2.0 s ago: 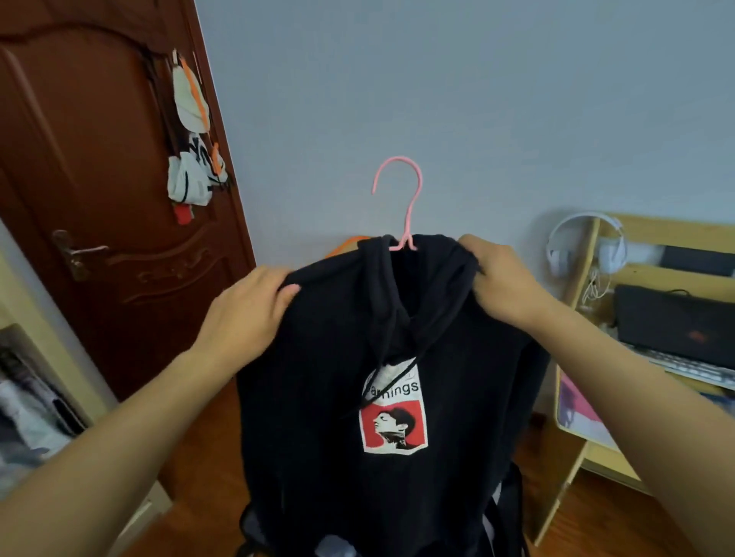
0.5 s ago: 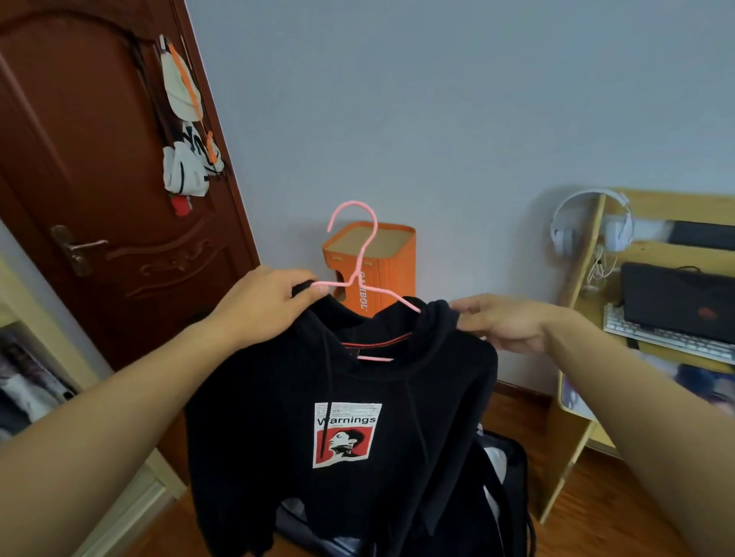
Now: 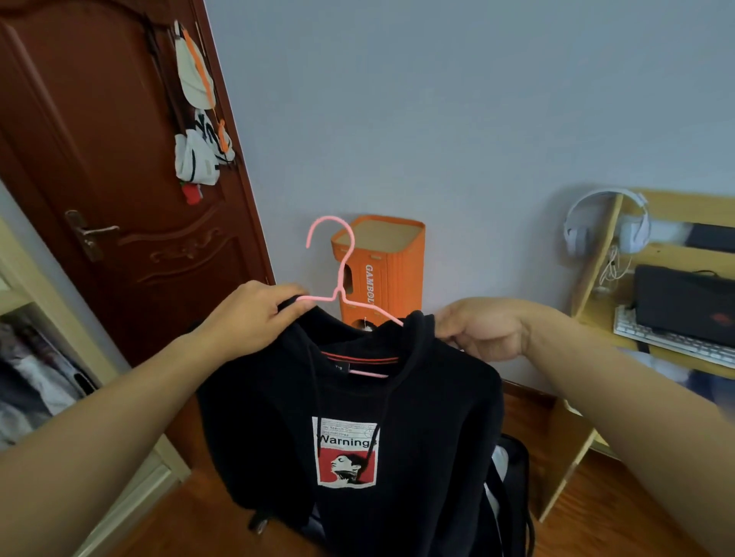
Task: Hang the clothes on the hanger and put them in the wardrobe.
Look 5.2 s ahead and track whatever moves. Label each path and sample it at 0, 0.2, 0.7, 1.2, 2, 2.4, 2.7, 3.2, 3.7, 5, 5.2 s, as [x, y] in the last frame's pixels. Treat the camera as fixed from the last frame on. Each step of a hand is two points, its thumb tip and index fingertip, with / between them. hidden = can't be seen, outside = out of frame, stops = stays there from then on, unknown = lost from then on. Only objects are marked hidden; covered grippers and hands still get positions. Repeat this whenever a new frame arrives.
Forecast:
black hoodie with Warnings print: [350, 436] [363, 443] [390, 446] [365, 443] [351, 393] [328, 353] [262, 341] [107, 314] outside hidden outside
pink hanger: [340, 294] [373, 314] [403, 319] [363, 304] [352, 238] [339, 185] [269, 170] [80, 162] outside outside outside
left hand: [311, 297]/[309, 300] [344, 318]/[340, 317] [369, 331]/[391, 323] [333, 310]/[348, 294] [319, 257]/[327, 240] [169, 281]/[191, 294] [128, 186]/[152, 190] [48, 197]/[55, 202] outside unknown
right hand: [421, 334]/[416, 346] [413, 315]/[394, 309] [419, 312]/[398, 293] [454, 360]/[445, 373] [420, 286]/[428, 285] [383, 199]/[400, 211] [311, 196]/[321, 216] [162, 156]/[166, 148] outside/[9, 165] outside outside

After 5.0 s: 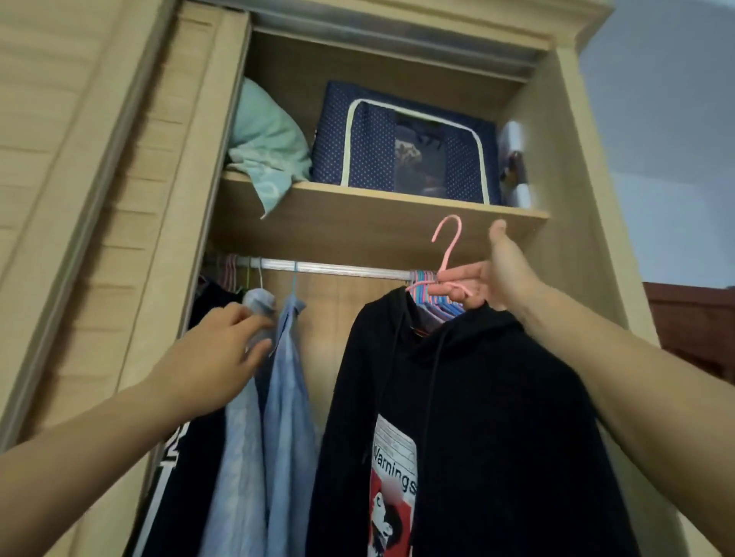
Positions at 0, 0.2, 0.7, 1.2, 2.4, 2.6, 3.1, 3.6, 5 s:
black hoodie with Warnings print: [459, 448] [364, 445] [322, 352] [315, 366] [284, 361] [284, 361] [284, 361] [284, 361] hidden
pink hanger: [442, 276] [390, 324] [351, 279] [340, 297] [293, 292] [293, 292] [293, 292] hidden hidden
light blue hanger: hidden hidden hidden hidden [401, 304] [392, 303] [361, 281] outside hidden
left hand: [270, 340]/[270, 328] [226, 375]/[221, 367] [242, 302]/[225, 270] [247, 299]/[222, 269] [269, 326]/[246, 304] [265, 330]/[240, 311] [269, 330]/[252, 315] outside unknown
right hand: [498, 216]/[439, 282] [434, 277]/[397, 331] [383, 246]/[357, 286] [359, 277]/[343, 300] [428, 312]/[430, 308] [420, 312]/[418, 305] [401, 310]/[395, 298] outside unknown

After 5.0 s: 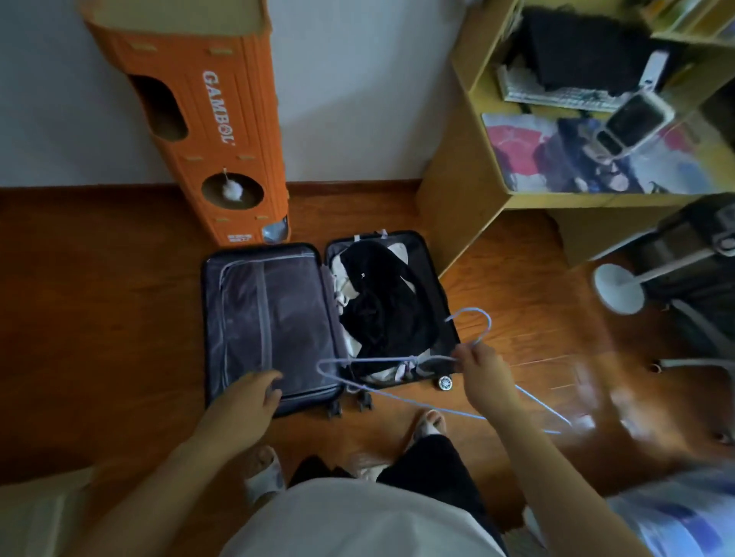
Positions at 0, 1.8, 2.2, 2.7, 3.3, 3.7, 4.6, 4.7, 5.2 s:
light blue hanger: [465, 354] [422, 319] [407, 301] [417, 315] [417, 331] [429, 333] outside outside outside
black RECTANGLE sweatshirt: [385, 301] [385, 301] [375, 292] [368, 303] [371, 316] [387, 299] outside outside outside
left hand: [280, 386]/[283, 375] [320, 335]/[316, 318] [332, 309]/[335, 311] [339, 350]/[331, 347] [343, 359]/[336, 359] [334, 342]/[333, 342] [625, 94]/[647, 85] [701, 12]/[727, 5] outside
right hand: [459, 347]/[456, 368] [422, 319]/[416, 319] [408, 300]/[402, 302] [417, 313]/[412, 313] [417, 331]/[412, 330] [429, 335]/[422, 334] outside outside outside

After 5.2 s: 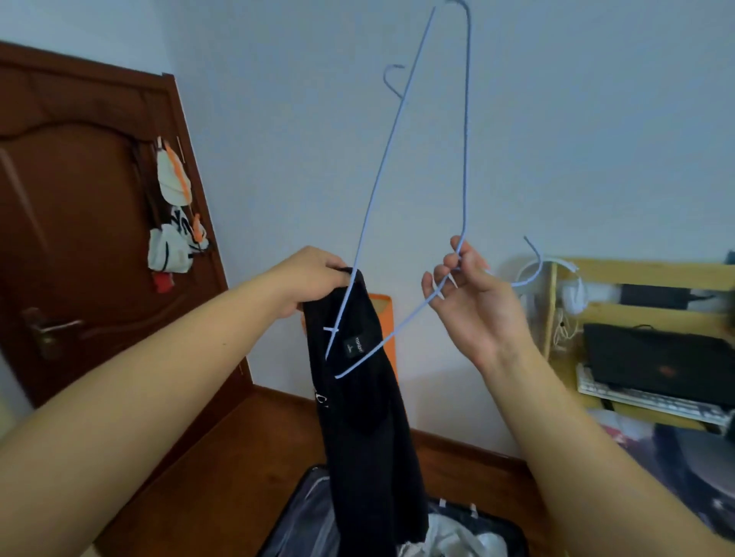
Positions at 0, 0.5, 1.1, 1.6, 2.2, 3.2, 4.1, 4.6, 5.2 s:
light blue hanger: [462, 262] [482, 252] [438, 330] [433, 328] [425, 363] [468, 309] [438, 284] [380, 315] [349, 262]
black RECTANGLE sweatshirt: [367, 425] [371, 427] [321, 417] [352, 426] [337, 438] [433, 440] [408, 472] [396, 478] [351, 448]
left hand: [351, 282]/[356, 285] [351, 266]/[323, 289] [332, 272]/[337, 278] [282, 274]/[285, 282] [320, 271]/[334, 265] [360, 307]/[360, 302] [267, 347]/[271, 364] [337, 338]/[329, 348] [300, 281]/[291, 294]
right hand: [457, 257]/[450, 244] [478, 244]/[473, 229] [433, 329]/[421, 326] [433, 328]/[423, 338] [424, 360]/[412, 364] [458, 304]/[453, 317] [509, 315]/[508, 334] [455, 333]/[446, 343] [466, 293]/[471, 263]

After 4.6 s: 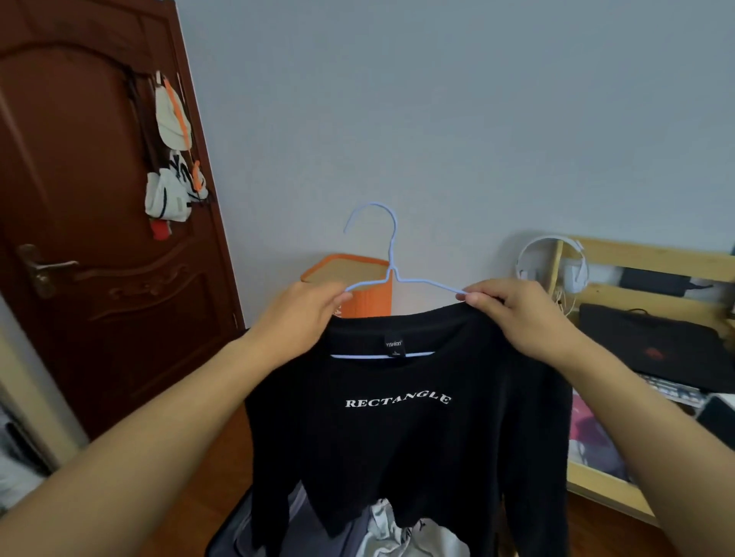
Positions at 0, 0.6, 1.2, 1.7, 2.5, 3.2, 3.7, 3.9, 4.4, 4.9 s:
light blue hanger: [393, 272] [367, 215] [249, 128] [33, 150] outside outside outside outside outside hidden
black RECTANGLE sweatshirt: [402, 425] [359, 397] [263, 321] [89, 339] outside outside outside outside outside outside
left hand: [348, 291]/[339, 301] [316, 230]/[305, 243] [53, 236]/[58, 219] outside outside unknown
right hand: [467, 295]/[457, 305] [485, 256]/[491, 227] [267, 137]/[261, 155] [61, 157]/[68, 177] outside outside outside outside outside unknown

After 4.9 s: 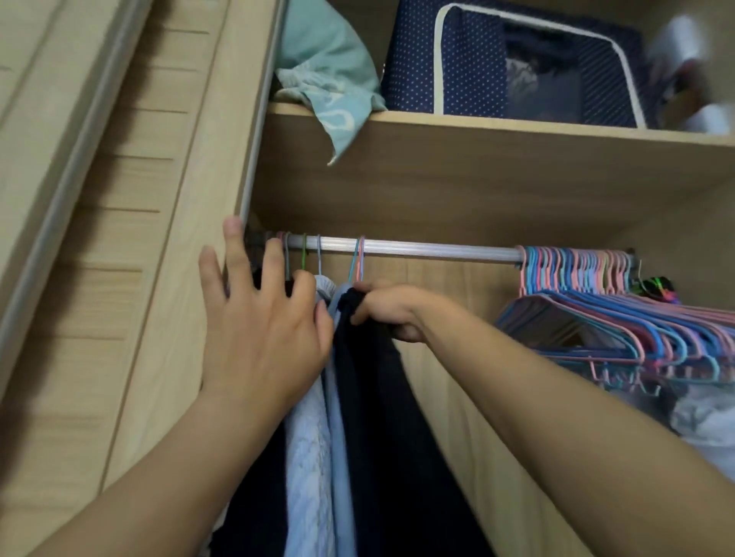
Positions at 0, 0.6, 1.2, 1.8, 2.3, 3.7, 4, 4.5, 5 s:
pink hanger: hidden [525, 297] [469, 307] hidden hidden hidden hidden hidden hidden
left hand: [312, 301]/[285, 294] [321, 308]/[290, 303] [327, 348]/[325, 327] unknown
right hand: [356, 325]/[342, 307] [576, 311]/[568, 304] [538, 363]/[537, 356] unknown

